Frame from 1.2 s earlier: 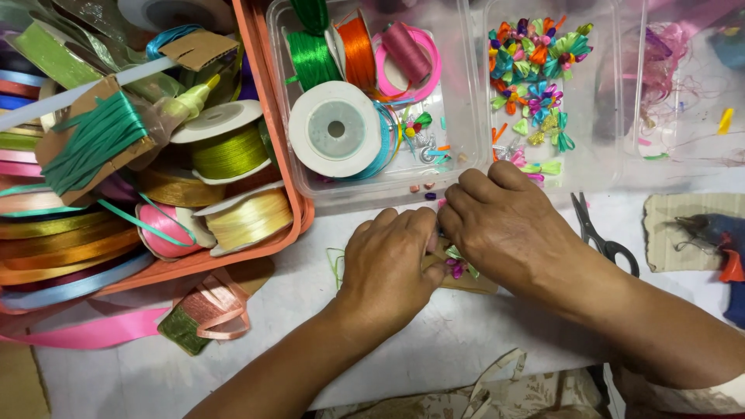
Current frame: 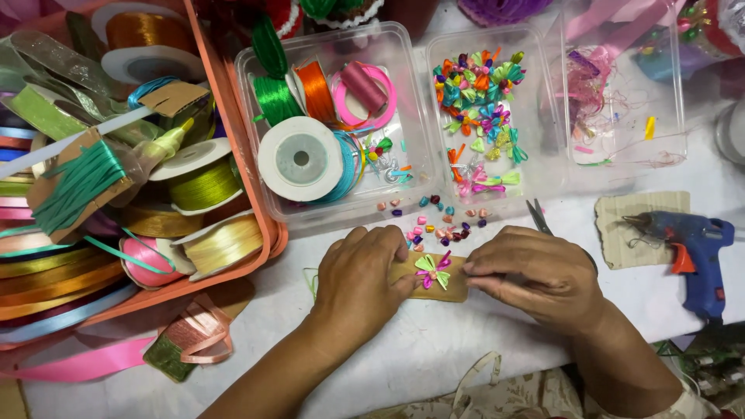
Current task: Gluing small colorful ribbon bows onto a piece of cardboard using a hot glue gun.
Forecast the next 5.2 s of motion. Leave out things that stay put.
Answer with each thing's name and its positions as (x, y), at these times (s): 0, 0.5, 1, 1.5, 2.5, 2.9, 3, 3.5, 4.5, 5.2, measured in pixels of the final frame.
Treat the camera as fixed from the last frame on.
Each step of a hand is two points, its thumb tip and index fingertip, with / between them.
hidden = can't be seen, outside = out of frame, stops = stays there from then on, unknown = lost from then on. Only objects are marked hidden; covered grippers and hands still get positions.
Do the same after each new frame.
brown cardboard card with green and pink bow: (426, 278) (427, 281) (427, 284) (434, 290) (433, 292) (435, 291) (436, 292) (439, 284) (430, 279) (430, 279)
left hand: (412, 286)/(400, 261) (412, 283)/(407, 268) (417, 277)/(414, 274) (429, 278)/(421, 278) (426, 274)/(418, 287) (422, 274)/(419, 289) (424, 276)/(419, 290) (431, 281)/(436, 271) (415, 254)/(413, 254) (397, 248)/(403, 239)
right hand: (468, 277)/(463, 268) (451, 273)/(444, 266) (444, 286)/(433, 271) (438, 285)/(430, 267) (436, 272)/(437, 267) (438, 274)/(435, 267) (446, 274)/(436, 261) (500, 251)/(502, 246) (471, 227)/(479, 223) (457, 240)/(457, 230)

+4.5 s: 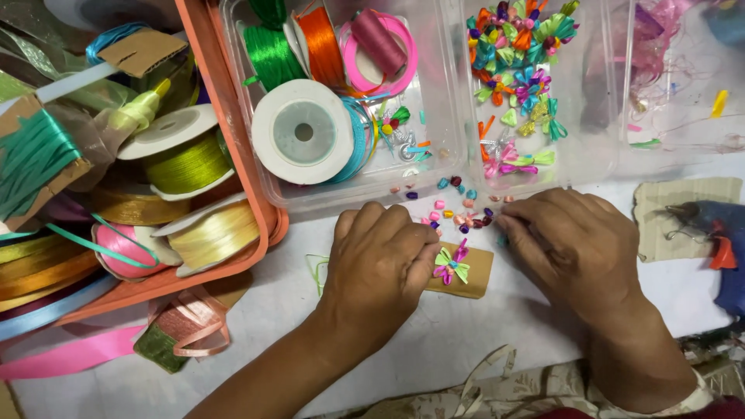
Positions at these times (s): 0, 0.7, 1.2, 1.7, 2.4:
left hand: (432, 247)/(430, 246) (412, 238)/(418, 228) (414, 242)/(411, 238) (411, 241)/(410, 235) (411, 240)/(405, 240)
right hand: (496, 216)/(506, 212) (478, 229)/(480, 219) (469, 227)/(476, 221) (446, 221)/(455, 215) (439, 220)/(446, 216)

